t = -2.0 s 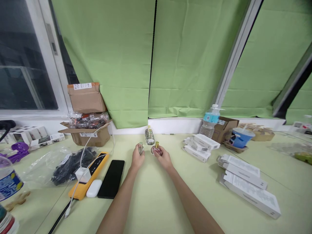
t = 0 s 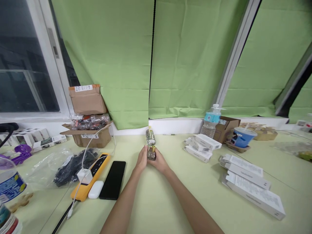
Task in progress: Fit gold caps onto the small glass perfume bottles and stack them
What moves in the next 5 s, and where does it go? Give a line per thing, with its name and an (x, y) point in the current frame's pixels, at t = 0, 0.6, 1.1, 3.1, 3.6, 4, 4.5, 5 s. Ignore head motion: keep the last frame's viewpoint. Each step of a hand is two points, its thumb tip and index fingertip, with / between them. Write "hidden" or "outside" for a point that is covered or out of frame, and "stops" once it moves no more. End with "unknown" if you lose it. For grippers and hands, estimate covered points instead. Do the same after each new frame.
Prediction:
right hand: (147, 161)/(149, 150) (148, 161)/(151, 150) (149, 161)/(151, 151) (159, 144)/(152, 143) (158, 145)/(152, 143) unknown

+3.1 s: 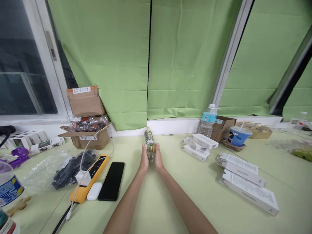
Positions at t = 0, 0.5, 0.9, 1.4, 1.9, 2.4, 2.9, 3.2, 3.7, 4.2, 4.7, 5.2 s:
left hand: (144, 146)/(150, 144) (145, 146)/(147, 143) (147, 146)/(151, 143) (149, 147)/(152, 147) (146, 148)/(149, 150) (147, 148)/(151, 150) (147, 148)/(149, 147) stops

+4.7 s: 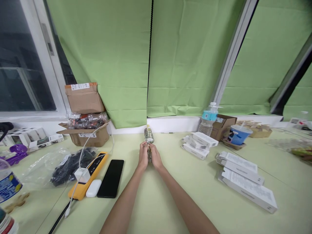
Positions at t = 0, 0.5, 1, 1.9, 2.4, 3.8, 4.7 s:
round glass perfume bottle with silver cap: (149, 153) (148, 153) (149, 154) (149, 154) (148, 155) (142, 150) (143, 149)
pink glass perfume bottle with gold cap: (151, 155) (150, 154) (150, 155) (150, 155) (151, 154) (161, 149) (155, 150)
left hand: (147, 146)/(147, 144) (147, 146)/(148, 144) (146, 146)/(149, 145) (147, 146)/(151, 146) (146, 146)/(150, 151) (142, 145)/(140, 147) (146, 146)/(144, 147)
right hand: (152, 145)/(147, 144) (152, 145)/(147, 145) (152, 146)/(147, 144) (152, 146)/(147, 146) (150, 147)/(148, 152) (159, 145)/(160, 148) (159, 145)/(156, 146)

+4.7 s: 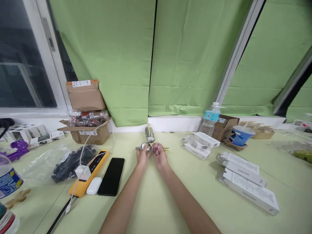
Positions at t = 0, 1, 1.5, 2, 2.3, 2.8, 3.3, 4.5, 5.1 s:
round glass perfume bottle with silver cap: (144, 148) (143, 147) (142, 147) (140, 146) (139, 146) (138, 146) (140, 146) stops
pink glass perfume bottle with gold cap: (156, 149) (156, 149) (155, 149) (154, 147) (152, 145) (151, 145) (153, 147) (154, 148) (155, 150)

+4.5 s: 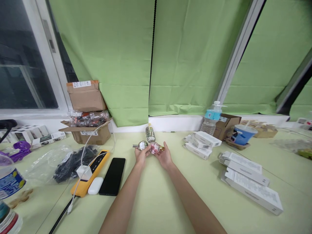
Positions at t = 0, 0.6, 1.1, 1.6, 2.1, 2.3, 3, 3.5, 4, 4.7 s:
right hand: (164, 143)/(158, 145) (156, 145)/(156, 145) (157, 146)/(159, 145) (160, 145)/(164, 143) (159, 145)/(163, 143) stops

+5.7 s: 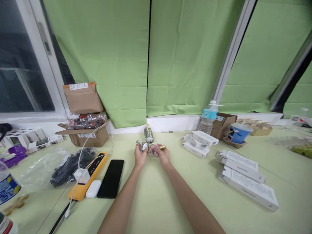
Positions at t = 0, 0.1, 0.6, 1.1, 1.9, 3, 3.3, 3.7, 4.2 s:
right hand: (155, 146)/(158, 145) (155, 146)/(157, 145) (155, 146)/(157, 145) (153, 146)/(156, 144) (152, 147)/(155, 144) (150, 151)/(151, 148) (152, 152)/(152, 147) (153, 152)/(153, 146) (154, 147)/(154, 149)

